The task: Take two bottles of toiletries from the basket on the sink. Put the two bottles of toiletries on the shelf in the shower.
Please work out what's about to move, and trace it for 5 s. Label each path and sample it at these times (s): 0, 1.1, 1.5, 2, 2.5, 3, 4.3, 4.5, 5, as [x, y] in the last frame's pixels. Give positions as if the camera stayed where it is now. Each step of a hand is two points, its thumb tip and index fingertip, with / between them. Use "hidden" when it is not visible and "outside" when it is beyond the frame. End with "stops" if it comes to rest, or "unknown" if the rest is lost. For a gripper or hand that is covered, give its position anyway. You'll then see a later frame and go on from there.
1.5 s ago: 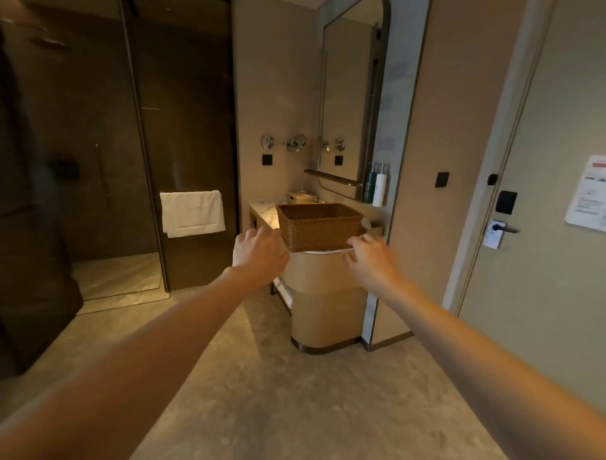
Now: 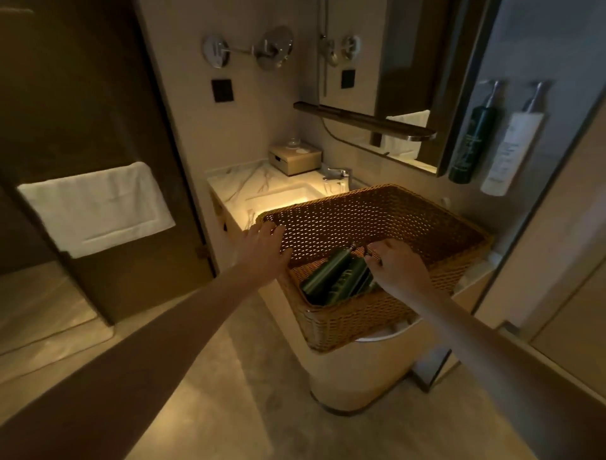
dark green shampoo pump bottle: [327, 271] [327, 271] [328, 268] [335, 235] [272, 145] [7, 221] outside outside outside
dark green body cleanser pump bottle: [366, 282] [366, 282] [378, 277] [382, 272] [320, 139] [87, 187] outside outside outside
left hand: [291, 246]/[283, 226] [339, 274]/[334, 261] [339, 276]/[334, 265] [344, 247]/[344, 225] [285, 157]/[275, 124] [37, 229]/outside outside outside outside
right hand: [367, 252]/[372, 246] [364, 258]/[381, 246] [376, 267]/[390, 268] [371, 258]/[390, 262] [311, 140]/[335, 121] [70, 194]/[94, 168] outside outside outside

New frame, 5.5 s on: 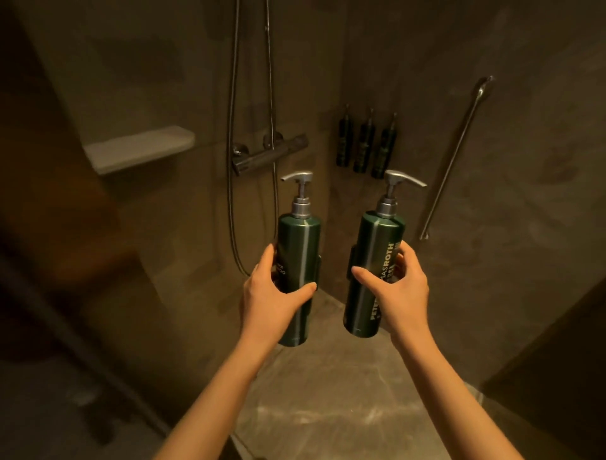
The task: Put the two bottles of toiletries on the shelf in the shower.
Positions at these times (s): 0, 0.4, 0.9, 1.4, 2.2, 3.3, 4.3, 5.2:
dark green shampoo pump bottle: [297, 270] [290, 185] [228, 101] [138, 57] [143, 65] [153, 68] hidden hidden
dark green body cleanser pump bottle: [373, 266] [344, 174] [262, 94] [174, 54] [169, 62] [181, 64] hidden hidden
left hand: [316, 285]/[284, 240] [306, 197]/[268, 164] [240, 116]/[192, 78] [153, 71]/[84, 22] [151, 82]/[103, 36] [188, 152]/[153, 143] outside unknown
right hand: [352, 269]/[385, 235] [329, 183]/[345, 157] [247, 112]/[245, 80] [156, 63]/[154, 28] [151, 72]/[146, 41] [213, 125]/[197, 117] [349, 414]/[326, 423] unknown

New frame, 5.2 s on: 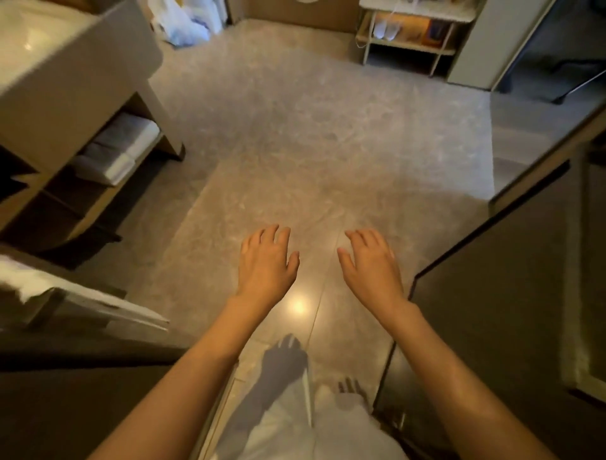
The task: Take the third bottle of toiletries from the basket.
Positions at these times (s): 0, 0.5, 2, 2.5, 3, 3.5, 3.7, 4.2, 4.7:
left hand: [295, 252]/[285, 231] [262, 104]/[253, 95] outside outside outside outside outside outside outside
right hand: [343, 248]/[348, 231] [301, 101]/[305, 96] outside outside outside outside outside outside outside

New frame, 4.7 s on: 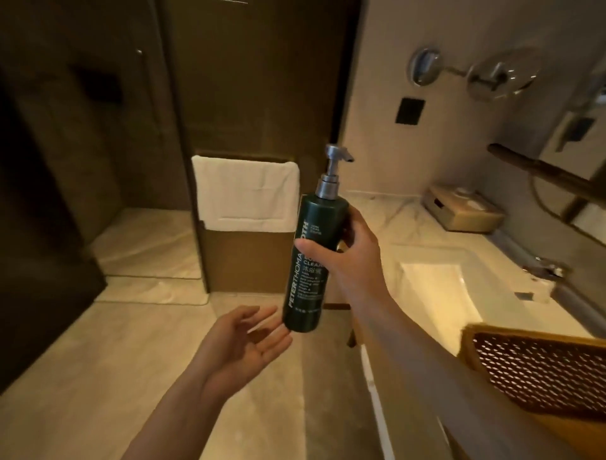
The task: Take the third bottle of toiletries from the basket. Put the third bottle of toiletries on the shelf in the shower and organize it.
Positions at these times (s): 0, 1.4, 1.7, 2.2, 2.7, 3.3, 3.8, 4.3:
dark green body cleanser pump bottle: [313, 254] [82, 139] [75, 119] [86, 100] [72, 75] [19, 54] outside outside
left hand: [263, 312]/[281, 311] [70, 168]/[79, 172] [63, 142]/[70, 146] [77, 121]/[83, 125] [65, 95]/[68, 98] [17, 76]/[19, 77] outside outside
right hand: [296, 240]/[325, 204] [70, 132]/[78, 120] [64, 114]/[73, 105] [77, 93]/[86, 87] [64, 68]/[70, 61] [17, 47]/[13, 36] outside outside

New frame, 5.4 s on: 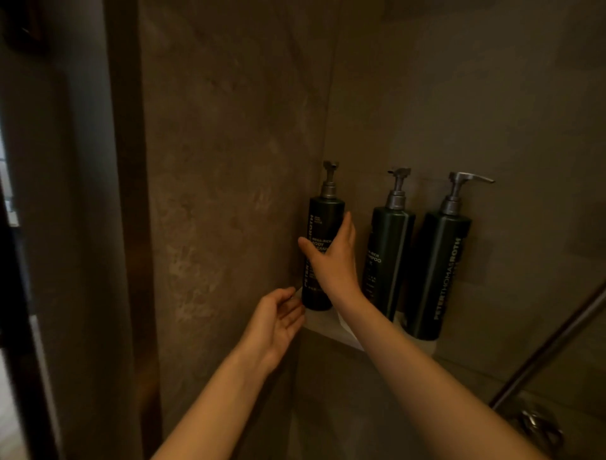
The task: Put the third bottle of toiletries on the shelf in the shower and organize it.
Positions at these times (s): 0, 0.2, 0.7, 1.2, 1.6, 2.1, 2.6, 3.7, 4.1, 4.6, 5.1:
dark green shampoo pump bottle: [386, 259] [386, 259] [394, 264] [385, 256] [379, 254] [377, 253] [378, 253] [379, 252] [377, 251] stops
left hand: [294, 292]/[298, 287] [295, 294]/[288, 276] [397, 307]/[368, 262] [394, 292]/[367, 249] [394, 290]/[364, 250] [388, 287]/[367, 247] [389, 288]/[366, 250] [391, 288]/[365, 246] [345, 271]/[317, 234] [335, 267]/[309, 233] [342, 271]/[316, 234]
right hand: [300, 237]/[348, 209] [305, 270]/[348, 226] [427, 285]/[463, 257] [410, 285]/[442, 263] [405, 293]/[435, 266] [405, 297]/[440, 271] [401, 296]/[438, 273] [399, 294]/[442, 274] [378, 287]/[418, 252] [358, 276]/[401, 252] [351, 273]/[397, 252]

